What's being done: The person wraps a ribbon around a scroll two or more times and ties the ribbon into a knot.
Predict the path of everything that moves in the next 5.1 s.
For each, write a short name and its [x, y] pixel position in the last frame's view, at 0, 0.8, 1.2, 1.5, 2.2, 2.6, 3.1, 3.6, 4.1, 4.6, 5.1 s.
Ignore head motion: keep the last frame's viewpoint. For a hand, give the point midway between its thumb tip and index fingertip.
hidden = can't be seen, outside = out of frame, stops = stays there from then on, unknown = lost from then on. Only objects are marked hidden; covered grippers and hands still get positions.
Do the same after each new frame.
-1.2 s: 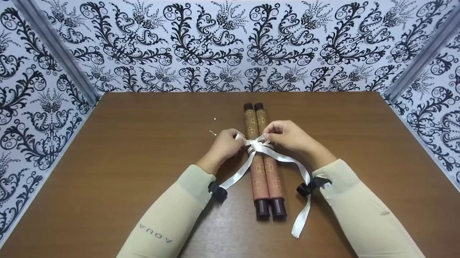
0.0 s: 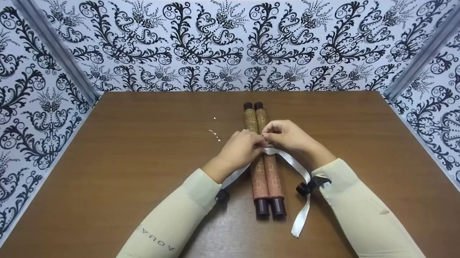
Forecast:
white satin ribbon: [269, 150] [264, 147] [261, 146] [260, 145] [259, 143] [259, 144] [257, 143] [257, 142] stops
left hand: [266, 152] [263, 139] [263, 147] [261, 148] [256, 143] [256, 144] [249, 130] [247, 131] [245, 130] [239, 136] [235, 141]
right hand: [264, 139] [262, 141] [262, 141] [262, 142] [260, 141] [259, 145] [262, 141] [264, 139] [274, 135] [281, 137] [286, 142]

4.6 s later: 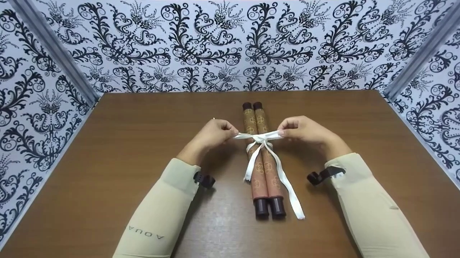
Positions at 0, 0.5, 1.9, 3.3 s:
left hand: [238, 136] [234, 141] [230, 145] [231, 140]
right hand: [280, 136] [285, 142] [298, 145] [300, 143]

